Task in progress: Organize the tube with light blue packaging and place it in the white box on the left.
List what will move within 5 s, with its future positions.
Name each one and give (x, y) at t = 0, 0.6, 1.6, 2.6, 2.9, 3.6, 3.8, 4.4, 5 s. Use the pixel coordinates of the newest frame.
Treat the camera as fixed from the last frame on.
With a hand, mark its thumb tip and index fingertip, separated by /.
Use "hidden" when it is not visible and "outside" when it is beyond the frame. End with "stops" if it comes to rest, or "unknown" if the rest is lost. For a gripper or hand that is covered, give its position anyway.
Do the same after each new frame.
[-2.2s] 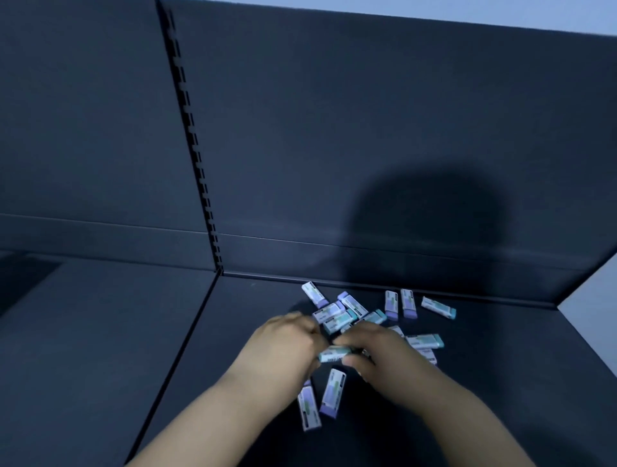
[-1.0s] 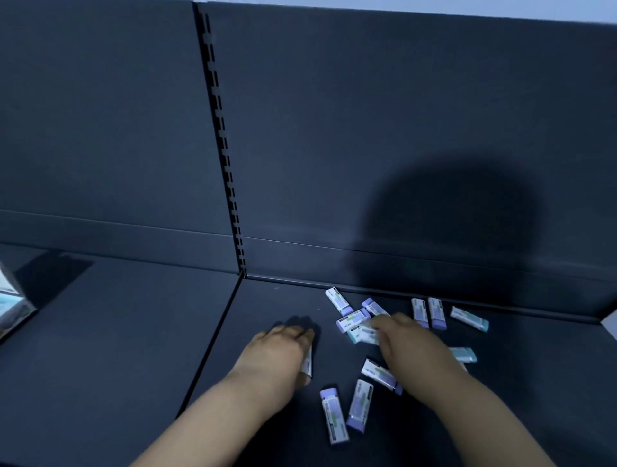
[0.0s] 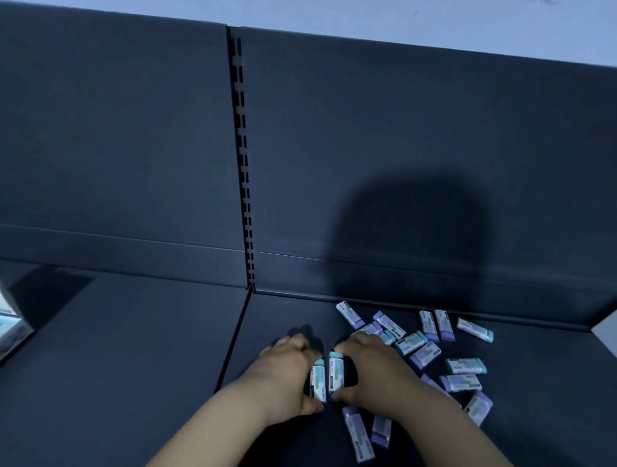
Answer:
light blue and white tube: (318, 380) (270, 396) (76, 455) outside outside outside outside outside outside
light blue and white tube: (336, 372) (285, 399) (79, 458) outside outside outside outside outside outside
left hand: (327, 400)/(328, 346) (263, 457)/(273, 381) outside/(69, 442) outside outside outside outside outside (12, 447)/(41, 395)
right hand: (328, 392)/(329, 344) (268, 415)/(278, 353) outside/(72, 397) outside outside outside outside outside (4, 424)/(67, 368)

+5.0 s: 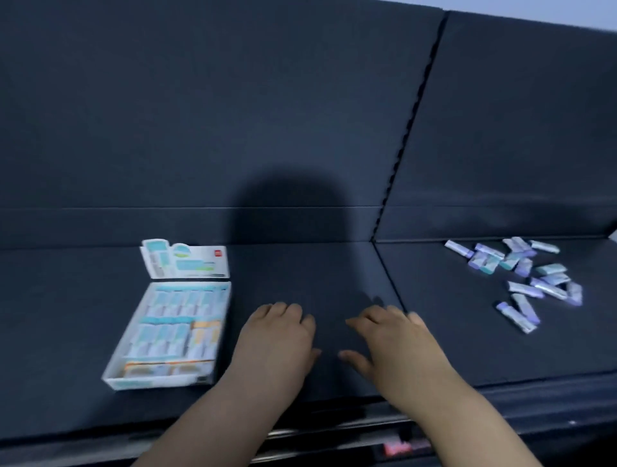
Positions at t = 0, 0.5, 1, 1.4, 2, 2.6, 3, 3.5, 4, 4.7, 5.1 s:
light blue and white tube: (491, 264) (491, 264) (491, 264) (491, 264) (491, 264) (495, 262) (491, 263) (484, 276) (466, 303) (464, 306) (459, 308)
light blue and white tube: (511, 261) (511, 261) (511, 261) (511, 261) (511, 261) (511, 261) (508, 262) (518, 274) (500, 297) (477, 299) (479, 302)
left hand: (328, 359)/(312, 327) (428, 336)/(408, 305) (427, 291)/(418, 262) (445, 292)/(436, 263) (513, 276)/(496, 256) (492, 270)/(482, 259) (486, 265)/(474, 264) (483, 278)/(479, 278) (467, 296)/(452, 296) (472, 312)/(462, 277) (475, 318)/(460, 273)
right hand: (333, 339)/(335, 301) (447, 343)/(434, 309) (445, 309)/(439, 281) (468, 302)/(461, 279) (538, 274)/(526, 260) (515, 260)/(510, 247) (505, 264)/(509, 250) (516, 290)/(526, 264) (504, 307)/(497, 286) (476, 318)/(460, 277) (481, 317)/(463, 274)

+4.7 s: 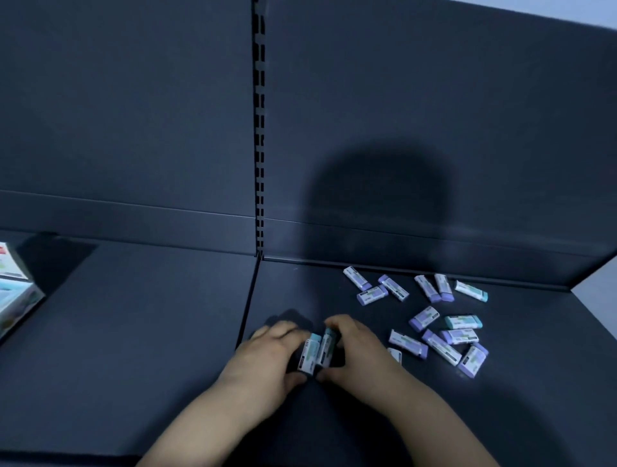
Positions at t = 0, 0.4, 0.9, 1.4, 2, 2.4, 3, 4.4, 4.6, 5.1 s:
light blue and white tube: (309, 353) (311, 354) (307, 367) (312, 403) (206, 431) outside outside outside outside outside
light blue and white tube: (327, 348) (334, 351) (327, 371) (335, 403) (224, 430) (3, 373) outside outside outside outside
left hand: (311, 364)/(318, 317) (320, 371)/(326, 311) (316, 381)/(326, 339) (317, 464)/(309, 385) outside/(213, 399) outside/(15, 343) outside outside outside outside
right hand: (313, 372)/(319, 316) (325, 372)/(332, 313) (317, 387)/(321, 338) (324, 429)/(322, 370) (210, 461)/(213, 385) outside/(18, 336) outside outside outside outside

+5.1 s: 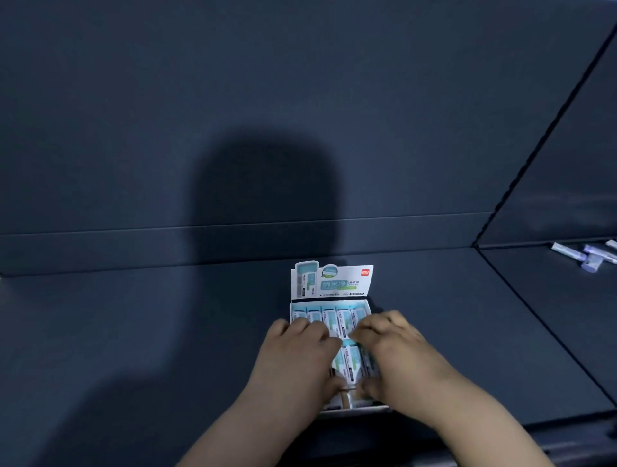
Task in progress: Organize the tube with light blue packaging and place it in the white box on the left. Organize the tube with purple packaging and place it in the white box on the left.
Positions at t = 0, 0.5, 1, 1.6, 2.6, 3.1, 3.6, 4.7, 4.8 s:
light blue and white tube: (339, 362) (354, 363) (368, 364) stops
light blue and white tube: (354, 361) (367, 362) (381, 363) stops
left hand: (343, 408)/(333, 372) (446, 388)/(432, 354) outside/(587, 362) outside outside outside outside outside outside
right hand: (349, 370)/(337, 319) (469, 358)/(457, 305) outside outside outside outside outside outside outside

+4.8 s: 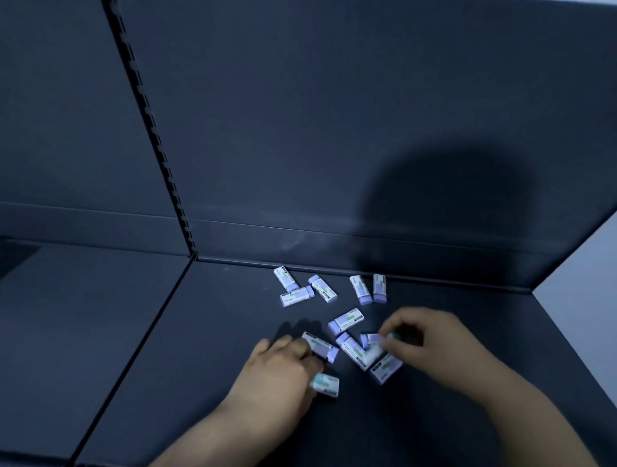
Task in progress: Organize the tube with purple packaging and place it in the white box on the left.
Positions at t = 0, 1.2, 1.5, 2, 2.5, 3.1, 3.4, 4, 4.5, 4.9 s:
light blue and white tube: (324, 384) (300, 401) (174, 390) (32, 398) outside outside outside outside outside outside
light blue and white tube: (380, 349) (337, 402) (208, 401) (51, 409) outside outside outside outside outside outside
left hand: (318, 407)/(320, 392) (292, 415)/(295, 399) (158, 405)/(170, 383) (4, 432)/(21, 391) outside outside outside outside outside outside
right hand: (377, 345)/(379, 342) (327, 411)/(325, 393) (199, 425)/(200, 394) (40, 430)/(46, 397) outside outside outside outside outside outside

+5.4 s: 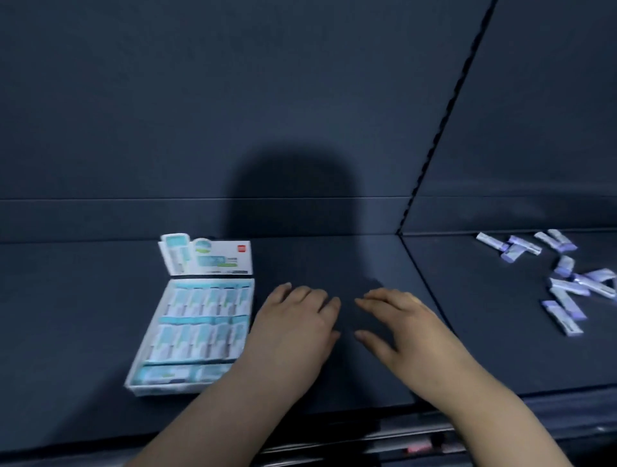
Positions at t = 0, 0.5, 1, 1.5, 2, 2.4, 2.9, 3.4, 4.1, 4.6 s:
purple and white tube: outside outside outside outside outside outside outside (616, 305) (532, 319) (533, 325)
left hand: (330, 355)/(328, 314) (463, 355)/(445, 311) (485, 304)/(473, 264) (578, 323)/(548, 298) outside/(595, 304) outside/(605, 298) (616, 329)/(602, 294) outside (556, 329)/(519, 281) (557, 334)/(531, 287)
right hand: (353, 330)/(352, 293) (484, 325)/(468, 286) (498, 336)/(496, 304) (586, 305)/(569, 274) outside outside outside outside (576, 326)/(539, 285) (576, 334)/(538, 288)

